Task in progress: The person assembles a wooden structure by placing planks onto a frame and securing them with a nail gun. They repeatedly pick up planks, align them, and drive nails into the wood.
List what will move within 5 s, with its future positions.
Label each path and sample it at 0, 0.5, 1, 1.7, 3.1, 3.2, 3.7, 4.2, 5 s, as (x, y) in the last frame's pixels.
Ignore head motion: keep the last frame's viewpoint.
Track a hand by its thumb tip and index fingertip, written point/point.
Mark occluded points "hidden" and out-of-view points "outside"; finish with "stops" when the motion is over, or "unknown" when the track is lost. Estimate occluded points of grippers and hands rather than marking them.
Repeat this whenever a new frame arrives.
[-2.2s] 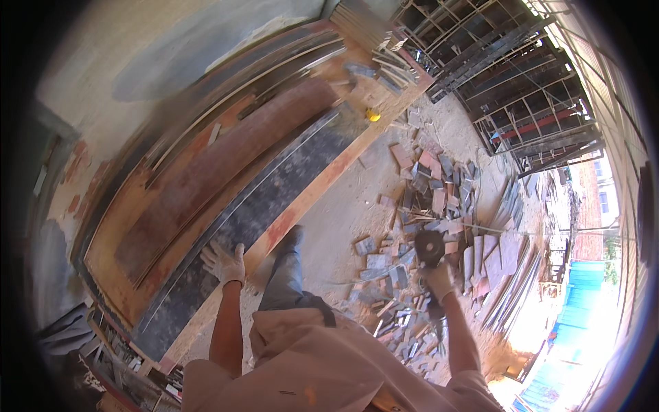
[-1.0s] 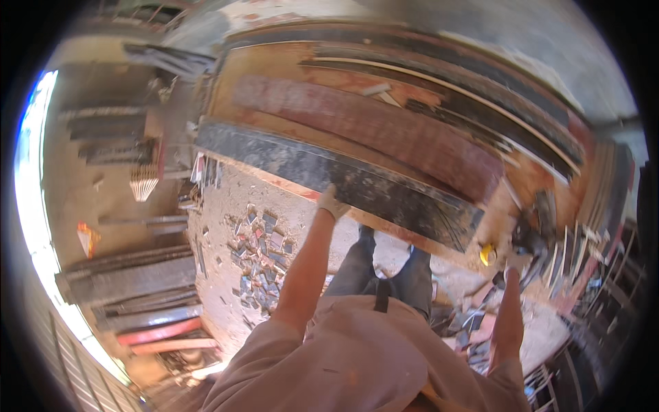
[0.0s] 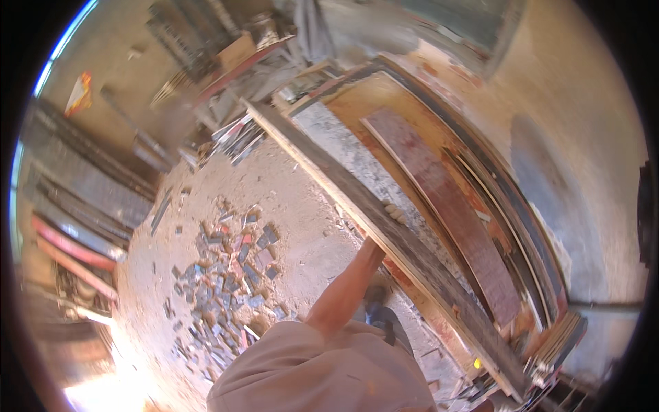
black pneumatic nail gun: hidden hidden hidden (502, 363) (402, 305) (384, 291) (344, 235) (346, 240) (347, 243)
long black plywood board: (396, 235) (353, 198) (343, 183) (398, 244) (386, 224) (387, 223) (377, 212) (380, 214) (380, 217)
left hand: (379, 202)/(384, 201) (327, 176)/(332, 173) (333, 166)/(344, 158) (327, 175)/(329, 167) (333, 177)/(334, 190) (330, 174)/(331, 185) stops
right hand: (519, 357)/(523, 354) (498, 301)/(502, 298) (449, 339)/(458, 339) (466, 333)/(457, 338) (374, 321)/(375, 315) (354, 307)/(359, 302) (320, 244)/(334, 243) (317, 253)/(331, 244) (323, 254)/(337, 250)

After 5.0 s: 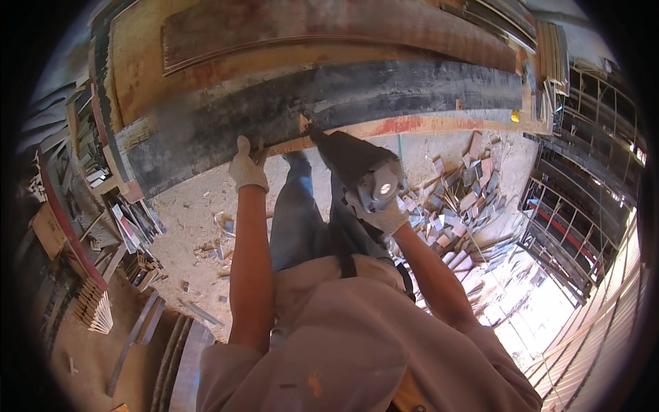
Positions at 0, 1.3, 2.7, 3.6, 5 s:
black pneumatic nail gun: (360, 175) (488, 150) (528, 189) (524, 137) (528, 98)
long black plywood board: (329, 99) (363, 94) (377, 65) (385, 89) (406, 70)
left hand: (241, 134)/(249, 136) (265, 128)/(261, 127) (250, 85)/(255, 83) (326, 107)/(327, 104) (357, 58)/(348, 56)
right hand: (350, 203)/(354, 183) (467, 167)/(470, 152) (509, 191)/(509, 197) (508, 146)/(507, 147) (522, 111)/(523, 109)

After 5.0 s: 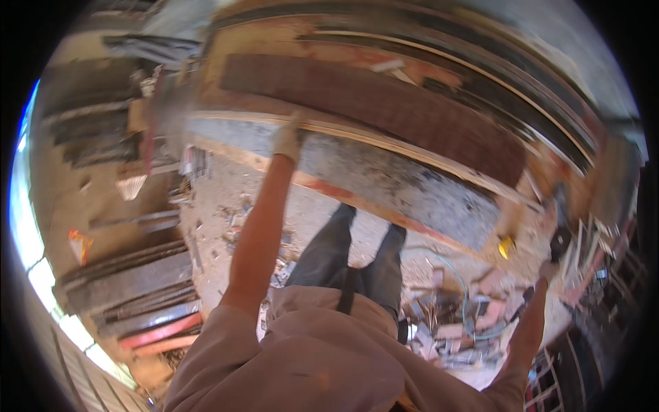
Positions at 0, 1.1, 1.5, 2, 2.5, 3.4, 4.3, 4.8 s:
black pneumatic nail gun: (559, 245) hidden hidden hidden hidden hidden (545, 304) (545, 304)
long black plywood board: (360, 139) (313, 121) (255, 103) (237, 97) (193, 48) outside outside outside
left hand: (300, 113)/(305, 111) (247, 182)/(254, 165) (205, 191)/(213, 169) (175, 136)/(181, 130) (159, 63)/(162, 62) (178, 100)/(180, 99) (202, 107)/(202, 111) (282, 166)/(282, 167)
right hand: (547, 259)/(551, 259) (548, 267)/(551, 252) (532, 219)/(534, 201) (472, 213)/(482, 183) (87, 73)/(108, 52) unknown

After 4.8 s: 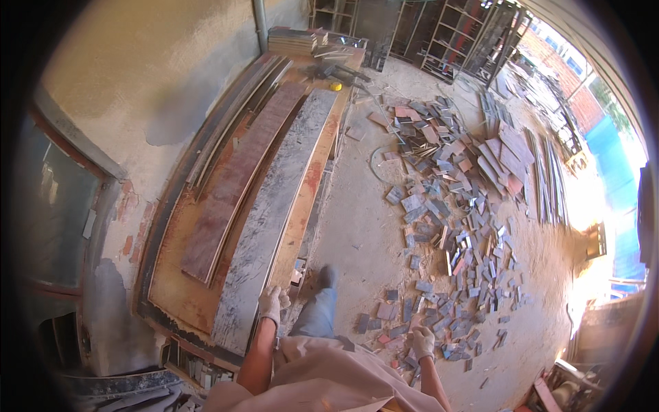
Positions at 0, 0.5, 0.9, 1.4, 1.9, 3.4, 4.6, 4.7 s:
long thin black wood strip: (224, 122) (224, 122) (224, 122) (247, 109) (250, 100) (287, 129) (290, 92) (290, 92)
yellow tape measure: (336, 87) (336, 87) (336, 87) (336, 87) (336, 87) (336, 87) (357, 94) (352, 92)
left hand: (276, 286)/(277, 287) (298, 183)/(289, 184) (323, 159)/(312, 158) (317, 136)/(293, 138) (318, 130)/(297, 135) (286, 171)/(278, 166) (345, 77)/(344, 83) (342, 73)/(343, 80)
right hand: (414, 330)/(412, 328) (424, 193)/(423, 198) (356, 95)/(358, 97) (275, 78)/(272, 79) (270, 77)/(268, 75) (319, 105)/(309, 105) (350, 73)/(331, 79) (346, 70)/(333, 77)

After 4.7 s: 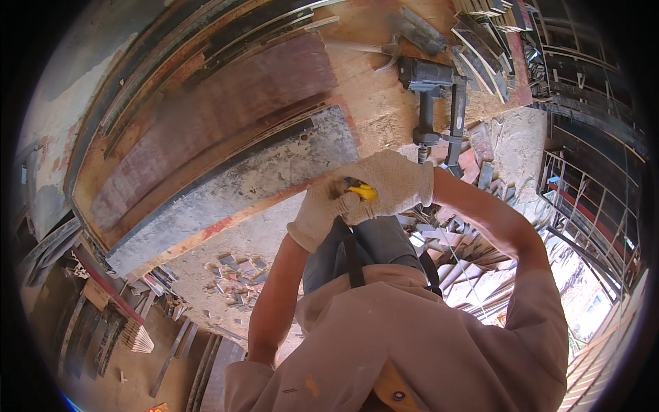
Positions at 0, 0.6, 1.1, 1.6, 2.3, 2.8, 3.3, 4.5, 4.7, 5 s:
black pneumatic nail gun: (432, 95) (432, 95) (432, 95) (432, 95) (432, 95) (432, 95) (432, 95) (374, 149) (355, 154) (334, 155)
yellow tape measure: (360, 191) (372, 188) (405, 122) (387, 97) (380, 101) (379, 105) (385, 117) hidden hidden hidden
left hand: (356, 194)/(350, 192) (359, 193)/(358, 201) (305, 151)/(295, 140) (275, 147)/(270, 130) (275, 150)/(270, 134) (276, 151)/(271, 133) (275, 153)/(273, 134) (281, 147)/(277, 132) (284, 148)/(279, 131) (287, 147)/(281, 130)
right hand: (354, 216)/(338, 179) (368, 214)/(347, 177) (398, 126)/(403, 126) (386, 99)/(390, 99) (383, 102)/(383, 102) (374, 108)/(377, 103) (376, 116)/(404, 95) (380, 149)/(368, 149) (357, 151)/(345, 149) (334, 152)/(326, 150)

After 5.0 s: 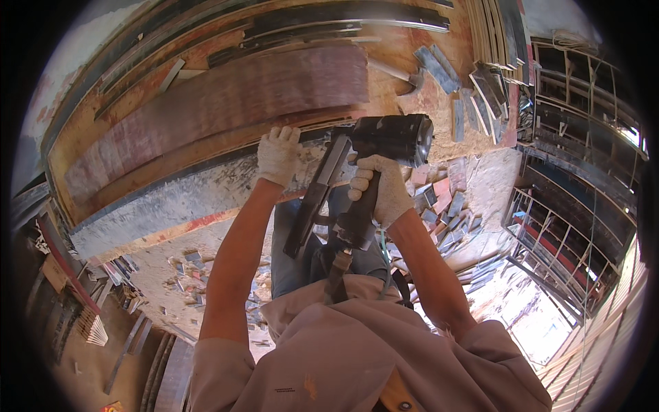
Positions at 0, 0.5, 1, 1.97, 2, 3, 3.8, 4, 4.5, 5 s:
black pneumatic nail gun: (367, 165) (360, 170) (322, 176) (238, 196) (237, 196) (173, 214) (150, 228) (134, 234) (118, 235) (108, 242)
long thin black wood strip: (198, 167) (187, 175) (177, 176) (178, 173) (176, 173) (160, 178) (145, 186) (143, 189) (136, 193) (124, 202)
left hand: (298, 148)/(296, 130) (235, 166)/(232, 149) (231, 164)/(227, 148) (184, 179)/(181, 164) (185, 179)/(182, 165) (143, 194)/(138, 182) (119, 217)/(108, 203) stops
right hand: (363, 162)/(354, 159) (357, 165)/(347, 162) (318, 171)/(311, 170) (233, 191)/(235, 195) (232, 190)/(233, 194) (167, 218)/(168, 216) (148, 225)/(150, 221) (134, 236)/(134, 233) (118, 241)/(119, 240) (110, 248)/(110, 244)

